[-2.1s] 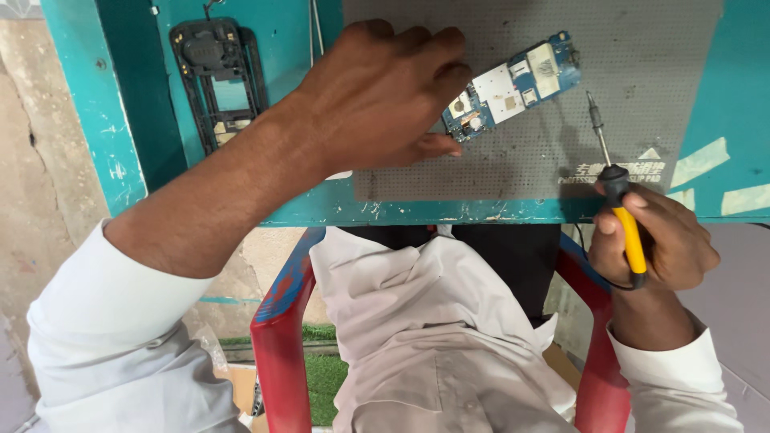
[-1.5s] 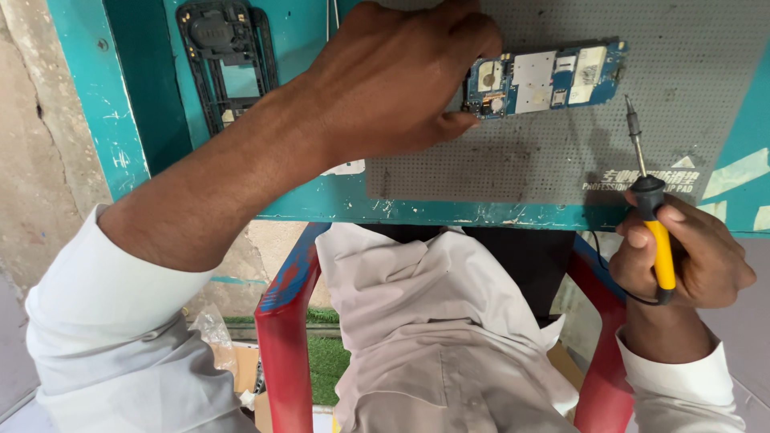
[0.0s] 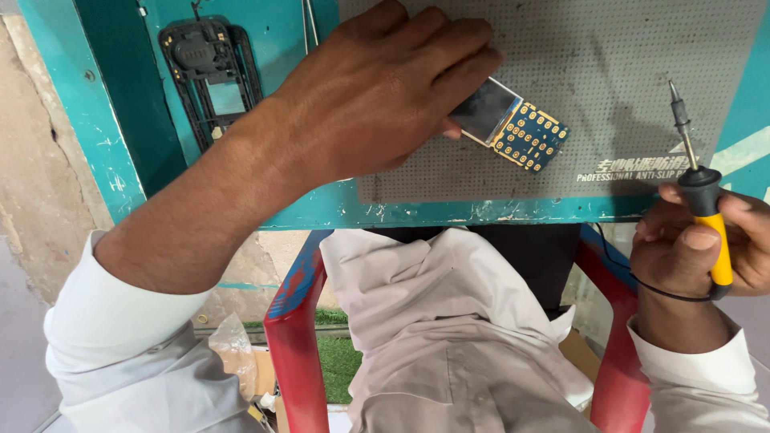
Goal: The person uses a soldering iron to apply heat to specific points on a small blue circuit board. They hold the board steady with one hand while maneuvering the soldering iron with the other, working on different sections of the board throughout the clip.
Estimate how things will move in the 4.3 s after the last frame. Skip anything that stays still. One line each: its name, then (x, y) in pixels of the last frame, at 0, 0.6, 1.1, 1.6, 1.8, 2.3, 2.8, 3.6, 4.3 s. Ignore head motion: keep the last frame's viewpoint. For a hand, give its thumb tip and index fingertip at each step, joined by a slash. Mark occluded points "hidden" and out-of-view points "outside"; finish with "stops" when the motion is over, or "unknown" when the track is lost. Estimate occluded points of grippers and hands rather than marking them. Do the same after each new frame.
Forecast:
yellow-handled soldering iron: (700, 190) (695, 189) (699, 191) (696, 194) (696, 196) (685, 191) (637, 191) (596, 195) (623, 203)
blue circuit board: (499, 118) (501, 120) (521, 53) (527, 71) (518, 70) (510, 89) (518, 107) (516, 89) (514, 91)
small phone LCD screen: (486, 111) (494, 116) (496, 108) (498, 101) (473, 121) (470, 94) (476, 115) (482, 111) (465, 95)
left hand: (452, 134)/(488, 56) (437, 110)/(464, 79) (481, 123)/(522, 78) (452, 158)/(471, 150) (451, 155)/(474, 133) (408, 135)/(458, 114) (454, 149)/(471, 84) (460, 116)/(459, 77) (448, 135)/(468, 83)
right hand: (706, 245)/(729, 208) (699, 244)/(725, 207) (705, 248)/(729, 208) (700, 249)/(727, 212) (700, 248)/(721, 214) (689, 239)/(719, 205) (637, 231)/(671, 202) (595, 220)/(618, 191) (626, 217)/(644, 214)

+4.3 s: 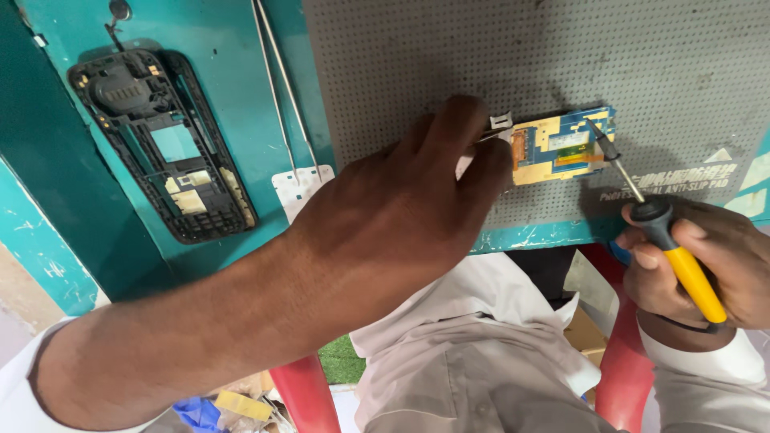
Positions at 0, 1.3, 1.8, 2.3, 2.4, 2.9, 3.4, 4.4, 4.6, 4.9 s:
yellow-handled soldering iron: (652, 218) (611, 220) (612, 219) (622, 220) (625, 221) (645, 219) stops
small phone LCD screen: (481, 149) (491, 162) (491, 162) (491, 181) (490, 176) (500, 171) (499, 170) (499, 168) stops
left hand: (460, 196)/(486, 137) (459, 209)/(457, 164) (440, 200)/(454, 158) (489, 247)/(459, 157) (480, 246)/(467, 149) (501, 192)/(503, 123) (501, 177)/(501, 146) (503, 164)/(507, 127) (501, 165)/(496, 136) (502, 177)/(513, 123)
right hand: (654, 235)/(675, 232) (606, 232)/(645, 218) (608, 231)/(649, 216) (615, 239)/(655, 216) (619, 239)/(655, 215) (631, 226)/(638, 230) (636, 226)/(643, 225) (636, 233)/(665, 216) (639, 231)/(669, 212) (634, 232)/(662, 215)

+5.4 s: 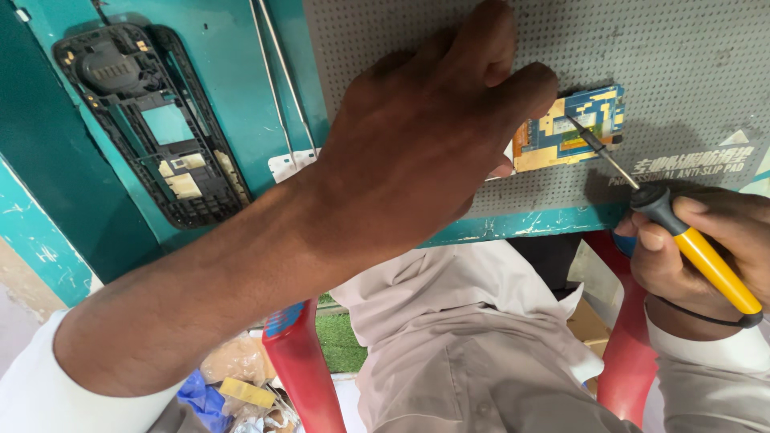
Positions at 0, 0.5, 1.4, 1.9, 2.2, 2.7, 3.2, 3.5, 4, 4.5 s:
yellow-handled soldering iron: (653, 206) (654, 203) (653, 210) (652, 209) (649, 208) (646, 208) (636, 212) (620, 221) stops
blue circuit board: (557, 132) (555, 134) (559, 133) (563, 133) (561, 133) (560, 133) (556, 130) (564, 129) (571, 122) (571, 124)
small phone LCD screen: (508, 150) (509, 158) (513, 171) (512, 170) (511, 169) (509, 168) (507, 157) hidden hidden hidden
left hand: (509, 159)/(530, 100) (514, 145)/(520, 100) (496, 147)/(506, 115) (487, 159)/(503, 118) (482, 162)/(507, 117) (487, 157)/(512, 118) (491, 149)/(509, 103) (496, 149)/(501, 113) (501, 150)/(510, 106) (503, 150)/(511, 106)
right hand: (647, 220)/(680, 199) (649, 222)/(681, 201) (648, 220)/(668, 205) (645, 222)/(683, 202) (644, 223)/(681, 202) (639, 220)/(674, 210) (635, 224)/(650, 224) (610, 230)/(652, 218) (611, 236)/(645, 214) (612, 237)/(647, 214)

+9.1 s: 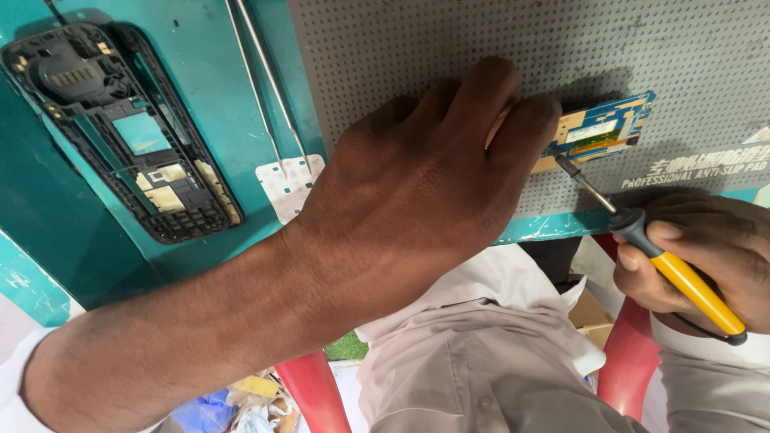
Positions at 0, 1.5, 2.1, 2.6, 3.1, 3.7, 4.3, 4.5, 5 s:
yellow-handled soldering iron: (632, 229) (629, 231) (630, 232) (628, 231) (627, 231) (627, 233) (628, 233) (629, 233) (648, 238)
left hand: (508, 159)/(519, 113) (508, 161)/(518, 115) (505, 157)/(515, 117) (502, 161)/(514, 113) (502, 156)/(513, 111) (504, 161)/(514, 116) (502, 161)/(512, 116) (501, 159)/(514, 114) (505, 200)/(526, 107)
right hand: (622, 245)/(660, 221) (626, 246)/(660, 219) (624, 246)/(660, 221) (621, 245)/(657, 220) (625, 243)/(656, 219) (624, 246)/(655, 223) (623, 245)/(655, 226) (626, 246)/(652, 228) (642, 249)/(683, 232)

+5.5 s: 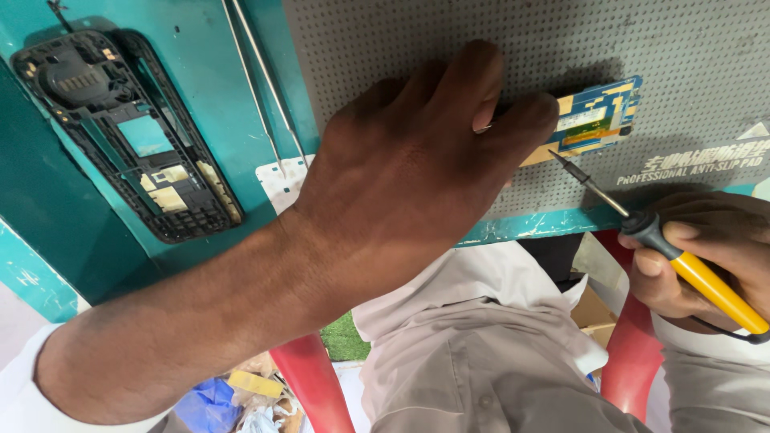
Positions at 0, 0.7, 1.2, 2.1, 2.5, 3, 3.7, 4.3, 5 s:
yellow-handled soldering iron: (645, 231) (643, 230) (720, 239) (698, 231) (691, 229) (690, 230) (685, 228) (685, 230) (680, 213)
blue circuit board: (576, 121) (573, 126) (585, 117) (594, 118) (598, 119) (596, 117) (596, 117) (572, 82) (523, 37)
small phone LCD screen: hidden hidden hidden hidden hidden hidden hidden (520, 156) (491, 210)
left hand: (516, 152)/(530, 110) (515, 169)/(517, 110) (494, 158)/(506, 112) (504, 164)/(519, 118) (510, 163)/(526, 119) (523, 157)/(528, 132) (528, 153)/(530, 127) (541, 177)/(527, 72) (477, 133)/(525, 117)
right hand: (639, 245)/(681, 227) (642, 242)/(678, 222) (728, 289)/(725, 250) (708, 274)/(683, 246) (703, 274)/(673, 248) (705, 278)/(680, 252) (698, 270)/(671, 248) (696, 274)/(672, 247) (693, 253)/(687, 225)

